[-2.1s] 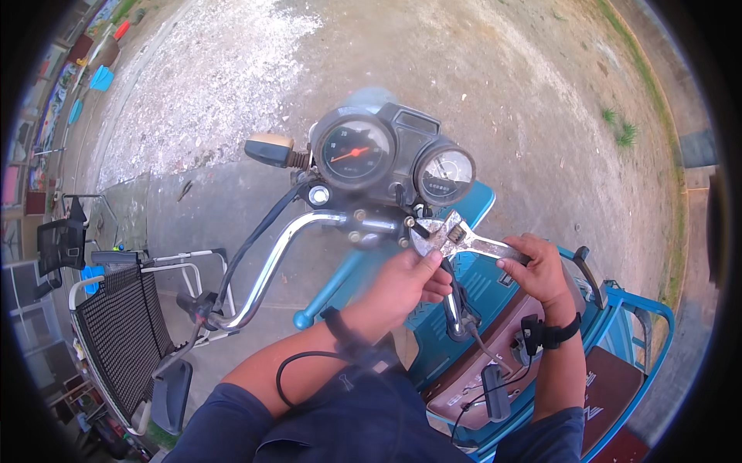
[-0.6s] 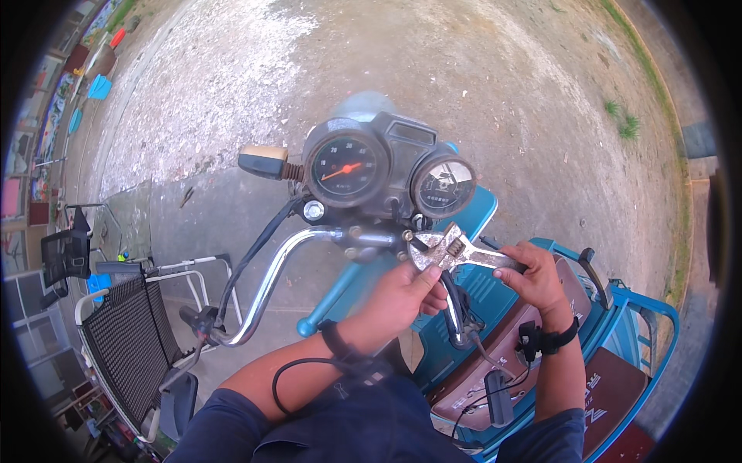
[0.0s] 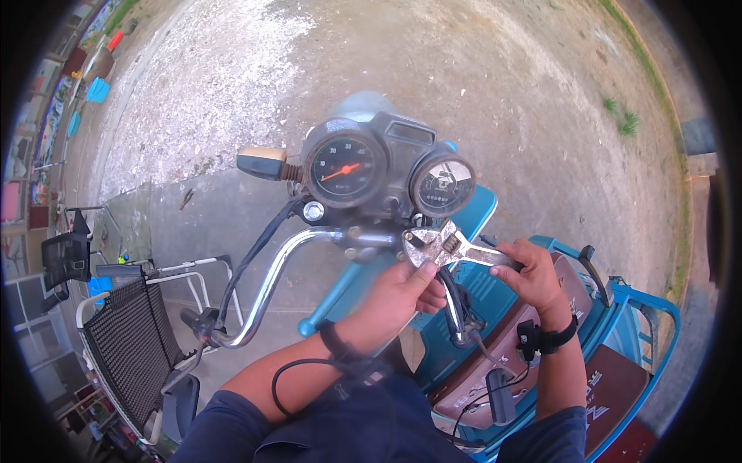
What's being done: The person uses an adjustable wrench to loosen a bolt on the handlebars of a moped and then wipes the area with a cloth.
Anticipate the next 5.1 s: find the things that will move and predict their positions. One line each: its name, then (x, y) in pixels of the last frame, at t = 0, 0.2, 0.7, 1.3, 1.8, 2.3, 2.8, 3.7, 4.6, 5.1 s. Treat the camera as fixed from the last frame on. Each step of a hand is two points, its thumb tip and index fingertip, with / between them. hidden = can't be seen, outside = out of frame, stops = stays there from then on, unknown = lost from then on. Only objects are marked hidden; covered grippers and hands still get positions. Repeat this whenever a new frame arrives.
large silver adjustable wrench: (473, 253) (467, 268) (415, 317) (419, 328) (465, 305) (480, 258) (482, 237) (473, 230) (485, 246) (470, 277)
left hand: (430, 266)/(437, 274) (426, 269)/(433, 281) (407, 269)/(424, 279) (426, 290)/(431, 272) (439, 283)/(453, 283) (442, 258)/(457, 255) (448, 249)/(472, 255) (448, 248)/(470, 258) (431, 254)/(451, 275) (425, 262)/(432, 283)
right hand: (494, 274)/(498, 253) (486, 297)/(491, 275) (397, 387)/(408, 330) (406, 389)/(410, 340) (482, 356)/(491, 322) (515, 288)/(515, 257) (533, 255)/(525, 227) (516, 245)/(508, 219) (534, 267)/(526, 240) (496, 317)/(498, 286)

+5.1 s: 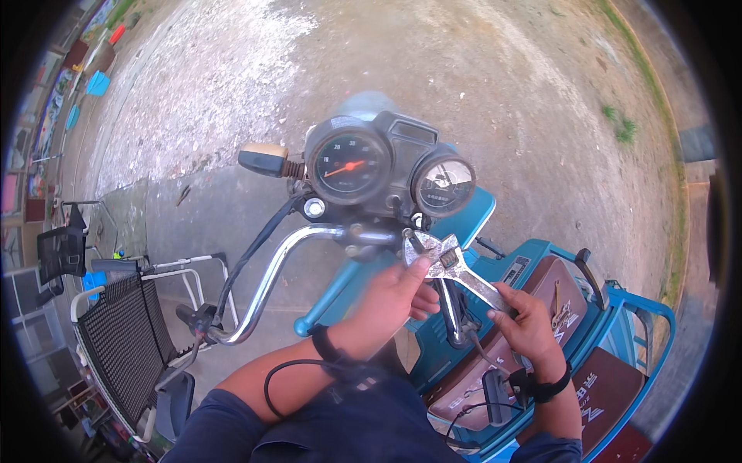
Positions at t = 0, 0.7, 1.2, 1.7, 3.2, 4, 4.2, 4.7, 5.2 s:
large silver adjustable wrench: (467, 278) (448, 294) (455, 291) (455, 288) (489, 251) (473, 277) (475, 273) (481, 297) (443, 325)
left hand: (424, 261)/(430, 283) (412, 260)/(416, 277) (414, 261)/(416, 277) (416, 263)/(416, 280) (399, 244)/(399, 250) (439, 265)/(450, 273) (439, 246)/(460, 255) (440, 245)/(453, 258) (421, 243)/(436, 254)
right hand: (493, 318)/(495, 287) (459, 341)/(472, 311) (471, 330)/(480, 303) (469, 325)/(477, 297) (571, 287)/(570, 273) (538, 341)/(528, 321) (543, 334)/(531, 312) (521, 367)/(521, 336) (467, 407)/(439, 396)

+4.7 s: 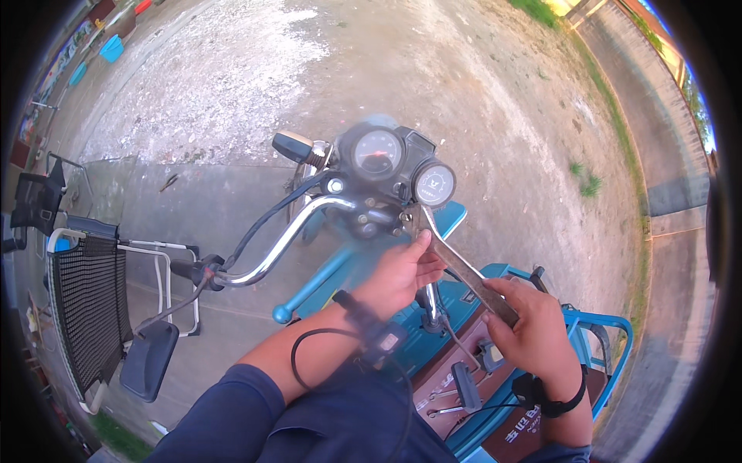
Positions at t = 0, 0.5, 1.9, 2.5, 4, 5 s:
large silver adjustable wrench: (460, 267) (433, 281) (479, 213) (484, 228) (403, 294) (371, 286)
bunch of keys: (401, 193) (401, 193) (401, 193) (401, 193) (407, 193) (507, 337)
left hand: (427, 233)/(435, 247) (414, 227)/(423, 239) (428, 227)/(439, 234) (428, 225)/(434, 231) (404, 228)/(420, 254) (386, 217)/(400, 241)
right hand: (498, 315)/(497, 283) (461, 341)/(443, 318) (536, 190)/(537, 184) (552, 227)/(555, 224) (406, 200)/(422, 201) (507, 337)/(500, 341)

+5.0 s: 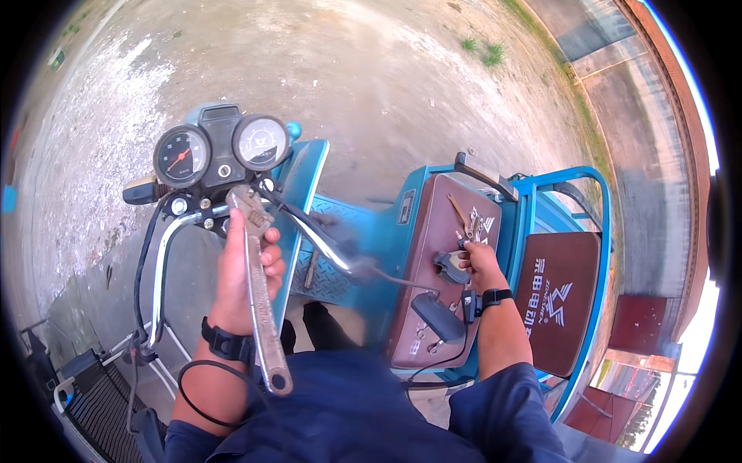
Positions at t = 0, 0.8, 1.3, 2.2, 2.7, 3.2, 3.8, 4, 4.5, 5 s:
large silver adjustable wrench: (259, 284) (300, 257) (292, 251) (347, 205) (292, 271) (209, 353) (180, 385) (176, 382) (160, 376) (148, 397)
chrome handlebar with grips and mirrors: (220, 211) (220, 211) (220, 211) (220, 211) (220, 211) (220, 211) (242, 199) (242, 197) (244, 196) (238, 206)
left hand: (232, 210)/(264, 223) (261, 202)/(285, 212) (268, 196)/(295, 214) (292, 207)/(310, 207) (225, 236)/(243, 212) (180, 336)/(215, 319) (167, 380)/(161, 364) (160, 374)/(150, 360) (138, 369)/(140, 358) (121, 385)/(135, 377)
right hand: (466, 242)/(461, 248) (334, 369)/(273, 385) (363, 343)/(337, 337) (438, 198)/(437, 201) (410, 330)/(394, 293) (392, 310)/(399, 286) (365, 278)/(390, 242) (360, 280)/(381, 244) (368, 278)/(375, 254) (404, 272)/(410, 253)

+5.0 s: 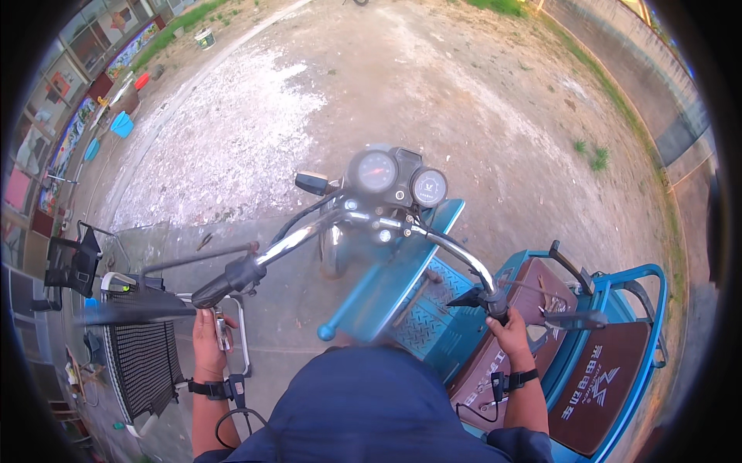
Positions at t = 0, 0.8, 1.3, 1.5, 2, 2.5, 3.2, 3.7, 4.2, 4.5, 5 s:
large silver adjustable wrench: (221, 331) (194, 289) (194, 293) (194, 297) (196, 304) stops
left hand: (203, 308)/(220, 311) (165, 260)/(194, 250) (165, 256)/(198, 262) (166, 259)/(195, 256) (171, 264)/(193, 259) (173, 272)/(192, 262) stops
right hand: (487, 321)/(496, 309) (521, 273)/(530, 267) (521, 271)/(530, 265) (521, 271)/(529, 264) (521, 274)/(530, 267) stops

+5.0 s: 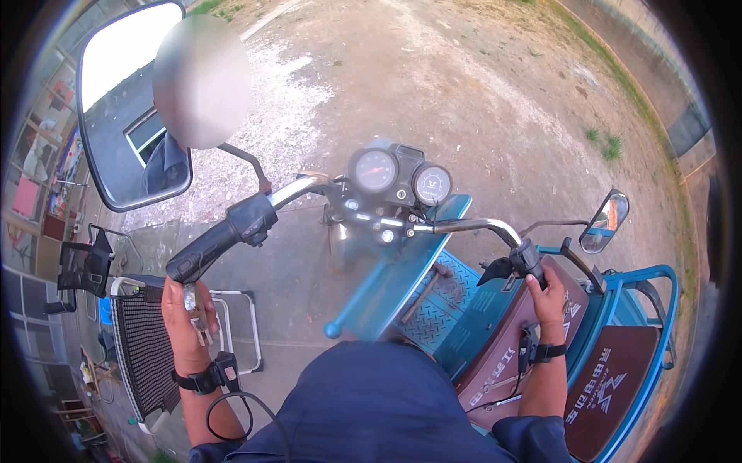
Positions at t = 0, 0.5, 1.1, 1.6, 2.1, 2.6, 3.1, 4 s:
large silver adjustable wrench: (196, 315) (196, 316) (198, 315) (195, 315) (192, 314) (192, 316) (192, 318) (292, 345)
left hand: (171, 283)/(193, 270) (171, 282)/(194, 271) (172, 282)/(194, 269) (169, 281)/(194, 274) (165, 281)/(193, 280) (168, 283)/(193, 277) (167, 283)/(192, 276) (290, 312)/(298, 320)

